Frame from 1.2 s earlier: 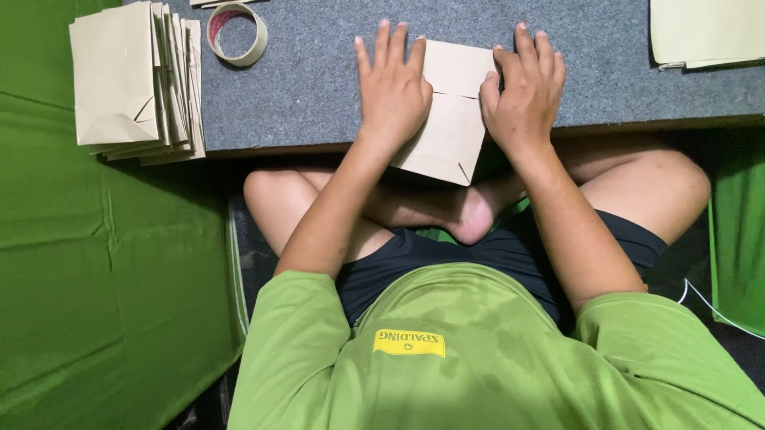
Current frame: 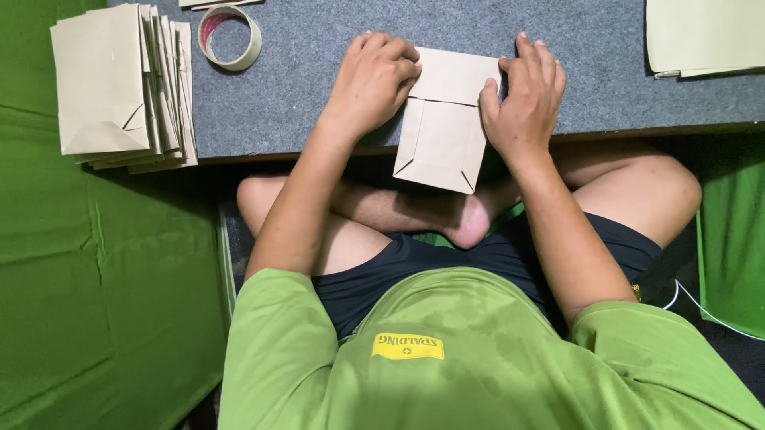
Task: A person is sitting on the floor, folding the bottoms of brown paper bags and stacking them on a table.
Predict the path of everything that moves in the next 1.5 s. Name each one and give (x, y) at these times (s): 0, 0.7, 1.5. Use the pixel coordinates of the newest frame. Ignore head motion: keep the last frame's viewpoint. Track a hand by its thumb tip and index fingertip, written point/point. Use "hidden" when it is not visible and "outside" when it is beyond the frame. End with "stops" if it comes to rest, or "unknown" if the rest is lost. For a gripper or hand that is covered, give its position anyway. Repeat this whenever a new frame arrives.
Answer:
left hand: (413, 72)/(415, 69) (412, 103)/(412, 75) (409, 104)/(400, 93)

